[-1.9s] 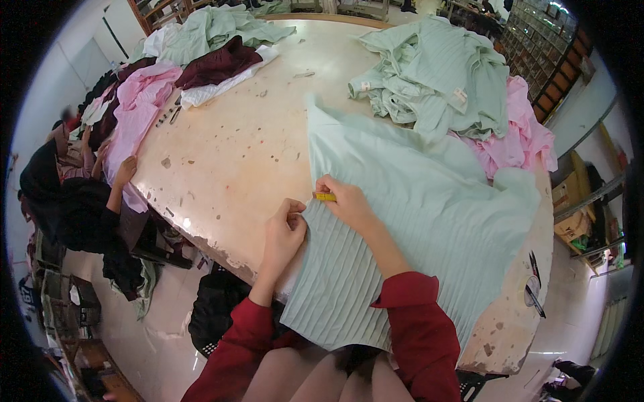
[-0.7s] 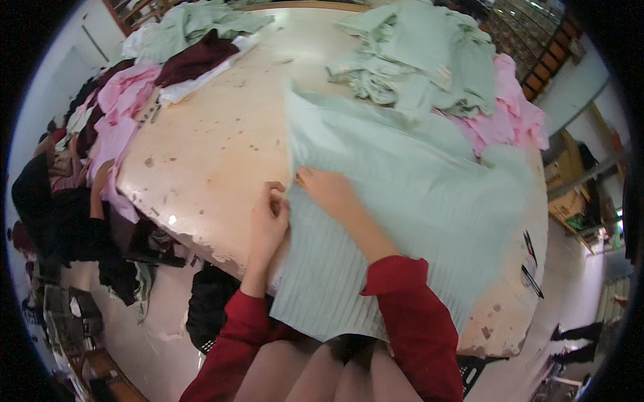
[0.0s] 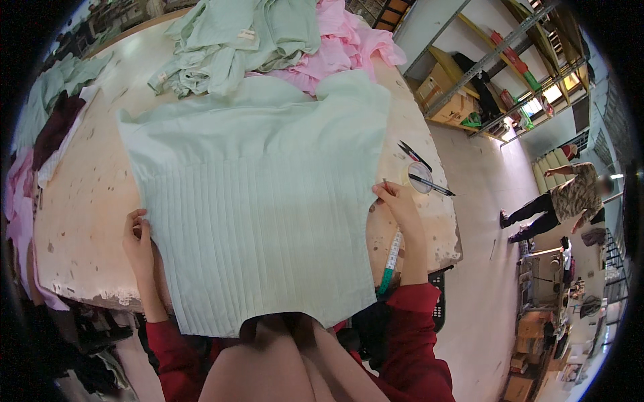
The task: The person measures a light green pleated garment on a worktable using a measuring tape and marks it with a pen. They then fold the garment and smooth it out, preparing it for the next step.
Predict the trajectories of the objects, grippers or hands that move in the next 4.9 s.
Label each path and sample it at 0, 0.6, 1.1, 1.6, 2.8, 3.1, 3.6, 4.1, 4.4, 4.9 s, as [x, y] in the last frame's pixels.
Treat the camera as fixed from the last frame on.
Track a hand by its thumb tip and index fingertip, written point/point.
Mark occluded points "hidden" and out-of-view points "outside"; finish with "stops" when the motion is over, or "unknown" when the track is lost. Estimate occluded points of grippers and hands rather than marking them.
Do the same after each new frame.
light green pleated garment: [262, 206] [268, 201] [255, 187] [257, 186] [259, 196] stops
multicolored measuring tape: [390, 259] [385, 259] [380, 261] [381, 268] [143, 198] [157, 220] [159, 226] [262, 212] [273, 210] [271, 211]
left hand: [144, 223]/[143, 213] [245, 177]/[254, 167] [363, 173]/[371, 176] [365, 171]/[369, 169] [147, 224]/[139, 213] [153, 226]/[139, 218] [150, 227]/[146, 220] [143, 227]/[143, 223] [139, 226]/[138, 221] [134, 226]/[135, 222]
right hand: [373, 189]/[372, 194] [368, 196]/[377, 191] [370, 196]/[376, 197] [373, 192]/[381, 196] [146, 195]/[148, 194] [159, 219]/[162, 219] [160, 224]/[165, 224] [355, 205]/[358, 200] [389, 197]/[385, 193] [380, 196]/[379, 194]

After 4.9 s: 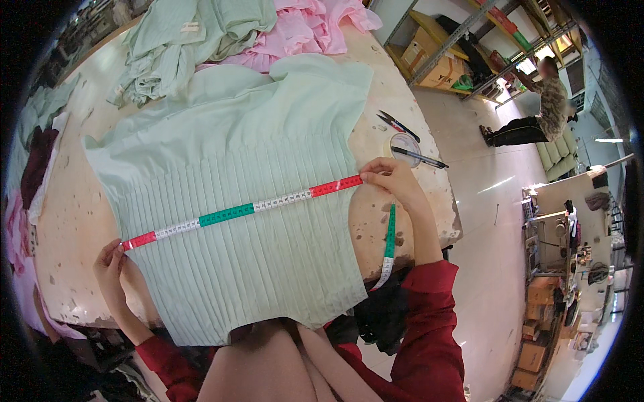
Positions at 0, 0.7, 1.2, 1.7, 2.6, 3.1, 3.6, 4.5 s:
light green pleated garment: [236, 193] [236, 193] [236, 193] [236, 193] [232, 177] stops
multicolored measuring tape: [243, 209] [242, 208] [235, 210] [300, 231] [361, 193] [162, 296] [173, 296] [273, 274]
left hand: [118, 246]/[119, 240] [122, 245]/[122, 239] [117, 247]/[115, 243] [186, 241]/[176, 206] [192, 254]/[175, 227] [162, 299]/[160, 294] [168, 302]/[165, 300] [155, 300]/[154, 303]
right hand: [362, 176]/[362, 173] [363, 177]/[366, 170] [368, 178]/[368, 169] [277, 205]/[276, 205] [311, 177]/[306, 153] [168, 298]/[174, 298] [175, 302]/[183, 296] [367, 248]/[367, 243]

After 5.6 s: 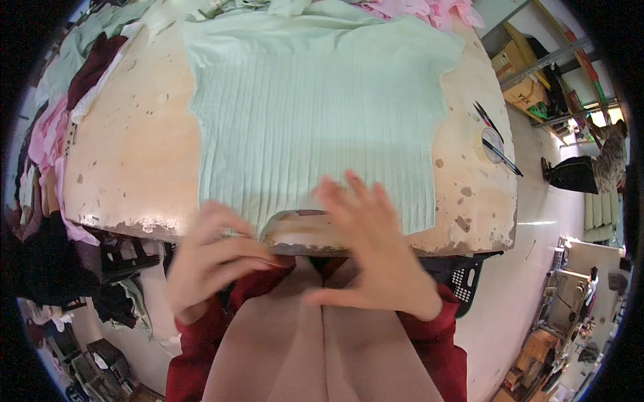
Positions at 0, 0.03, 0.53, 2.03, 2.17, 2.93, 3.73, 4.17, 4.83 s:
multicolored measuring tape: [274, 261] [314, 267] [358, 258] [377, 257] [341, 222] [450, 145] [211, 217] [219, 219] [345, 221]
left hand: [249, 261]/[249, 250] [276, 270]/[277, 259] [305, 205]/[308, 192] [294, 220]/[305, 204] [298, 224]/[307, 207] [336, 223]/[358, 208] [194, 219]/[199, 206] [209, 224]/[214, 218] [200, 221]/[202, 219]
right hand: [347, 258]/[352, 213] [320, 259]/[318, 217] [344, 203]/[346, 189] [349, 223]/[335, 208] [354, 220]/[342, 203] [437, 160]/[439, 160] [217, 215]/[219, 210] [225, 218]/[232, 220] [442, 218]/[441, 213]

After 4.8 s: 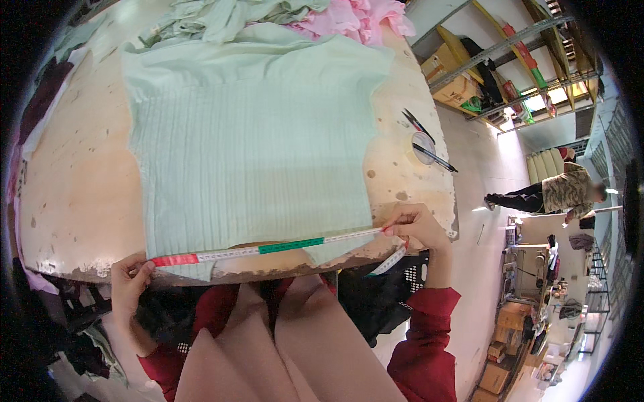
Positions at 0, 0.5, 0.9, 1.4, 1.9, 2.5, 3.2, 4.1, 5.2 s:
light green pleated garment: [257, 141] [257, 141] [257, 141] [257, 141] [257, 141] [219, 170] [223, 168] [256, 159] [261, 155]
multicolored measuring tape: [287, 245] [283, 247] [284, 251] [283, 250] [270, 277] [333, 268] [335, 256] [406, 236] [126, 203]
left hand: [150, 262]/[151, 260] [145, 260]/[144, 266] [145, 262]/[144, 265] [147, 261]/[146, 262] [252, 230]/[255, 212] [136, 193]/[135, 165] [156, 159]/[151, 133] [121, 197]/[114, 174] [118, 206]/[119, 199]
right hand: [382, 227]/[380, 223] [379, 235]/[375, 230] [380, 238]/[376, 233] [380, 237]/[376, 232] [279, 264]/[266, 209] [305, 231]/[298, 221] [325, 99]/[331, 101] [400, 132]/[399, 132] [126, 203]/[136, 205]

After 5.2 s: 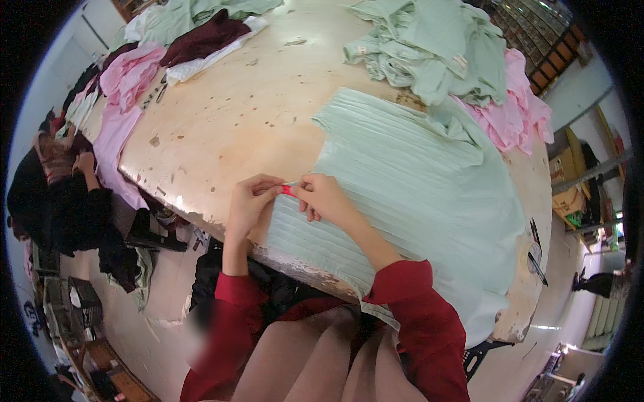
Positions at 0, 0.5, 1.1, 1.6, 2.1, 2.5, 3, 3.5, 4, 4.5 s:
light green pleated garment: [408, 201] [408, 201] [413, 221] [418, 224] [430, 226] [430, 226] [430, 226] [419, 223] [406, 216] [406, 216]
multicolored measuring tape: [288, 190] [400, 235] [419, 245] [422, 244] [427, 246] [423, 245] [427, 249] [356, 275] [334, 267] [355, 260]
left hand: [278, 189]/[281, 182] [262, 182]/[263, 178] [253, 176]/[253, 172] [254, 177]/[254, 173] [254, 176]/[255, 171] [250, 175]/[251, 171] [255, 176]/[255, 172] [255, 176]/[256, 172] [264, 184]/[262, 177] [276, 187]/[273, 178]
right hand: [290, 191]/[297, 197] [486, 278]/[489, 274] [505, 266]/[506, 270] [505, 266]/[505, 273] [508, 283]/[506, 280] [505, 279]/[504, 277] [511, 286]/[506, 286] [498, 287]/[498, 294] [498, 281]/[516, 265] [460, 254]/[483, 231]

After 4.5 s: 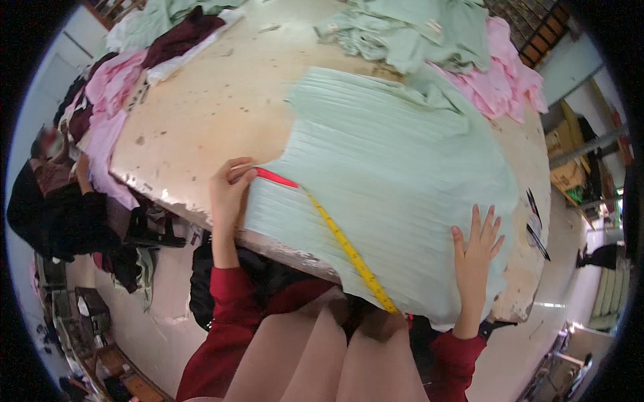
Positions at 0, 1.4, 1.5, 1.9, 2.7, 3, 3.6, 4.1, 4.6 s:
light green pleated garment: [392, 191] [392, 191] [392, 191] [392, 191] [392, 191] [412, 183] [421, 184] stops
multicolored measuring tape: [340, 239] [410, 228] [410, 229] [398, 220] hidden hidden hidden hidden hidden
roll of masking tape: [532, 230] [532, 230] [532, 230] [532, 230] [526, 227] [523, 225] [437, 166] [418, 144] [423, 178]
black pen: [538, 242] [538, 242] [538, 242] [538, 242] [536, 232] [536, 240] [474, 197] [450, 233] [498, 202]
left hand: [253, 170]/[251, 163] [230, 164]/[231, 160] [230, 163]/[232, 159] [237, 165]/[236, 162] [282, 202]/[287, 181] [457, 223]/[470, 202] [433, 193]/[439, 182] [426, 171]/[430, 156] [435, 203]/[439, 201]
right hand: [450, 227]/[474, 202] [503, 266]/[503, 261] [502, 266]/[502, 261] [501, 284]/[500, 276] [529, 235]/[534, 232] [528, 235]/[527, 229] [458, 182]/[463, 173] [450, 199]/[453, 196] [480, 179]/[484, 183]

